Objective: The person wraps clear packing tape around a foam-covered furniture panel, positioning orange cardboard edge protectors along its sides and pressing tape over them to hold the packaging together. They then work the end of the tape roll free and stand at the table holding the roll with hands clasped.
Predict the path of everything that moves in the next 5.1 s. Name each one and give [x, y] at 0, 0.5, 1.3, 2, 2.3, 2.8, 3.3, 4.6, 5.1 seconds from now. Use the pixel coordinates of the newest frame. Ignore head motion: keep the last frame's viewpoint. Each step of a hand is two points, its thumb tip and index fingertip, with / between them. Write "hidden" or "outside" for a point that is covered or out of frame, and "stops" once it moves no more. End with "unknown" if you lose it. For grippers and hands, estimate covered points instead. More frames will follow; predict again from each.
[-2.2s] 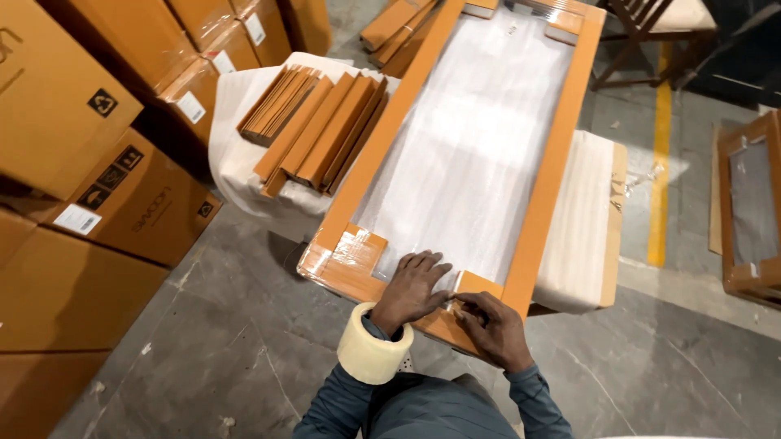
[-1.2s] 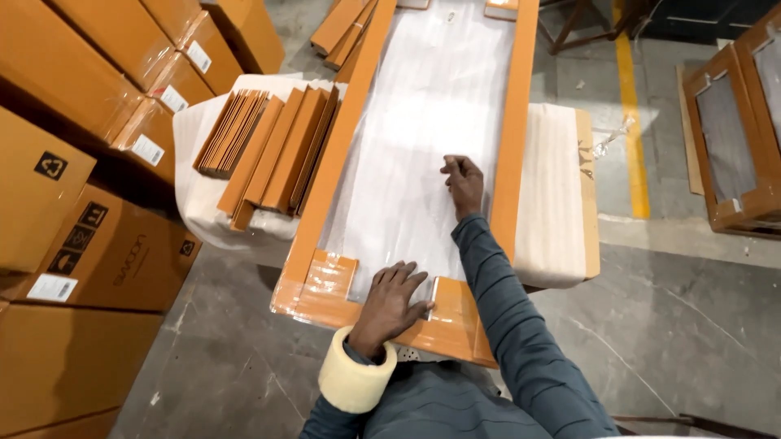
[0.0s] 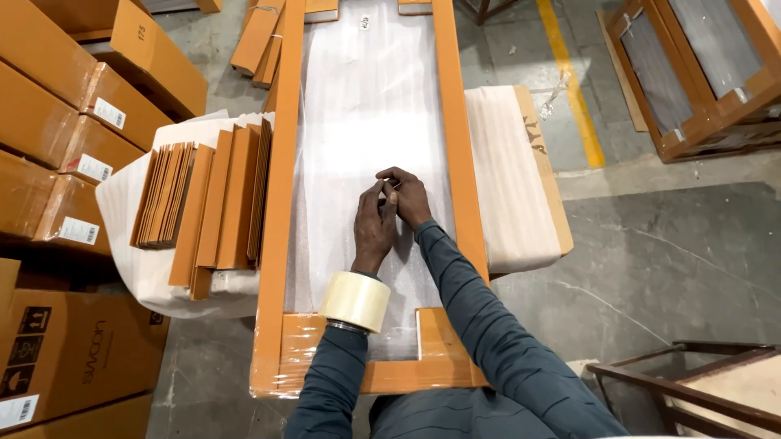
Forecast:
left hand: [393, 195]/[380, 180] [392, 195]/[381, 183] [391, 194]/[381, 182] [391, 194]/[378, 181] [406, 203]/[368, 170] [420, 213]/[376, 174] stops
right hand: [385, 182]/[379, 178] [386, 184]/[379, 177] [386, 185]/[377, 179] [384, 183]/[375, 178] [377, 162]/[355, 172] [359, 197]/[345, 180] [356, 197]/[343, 179] [358, 194]/[349, 183] [360, 195]/[351, 183]

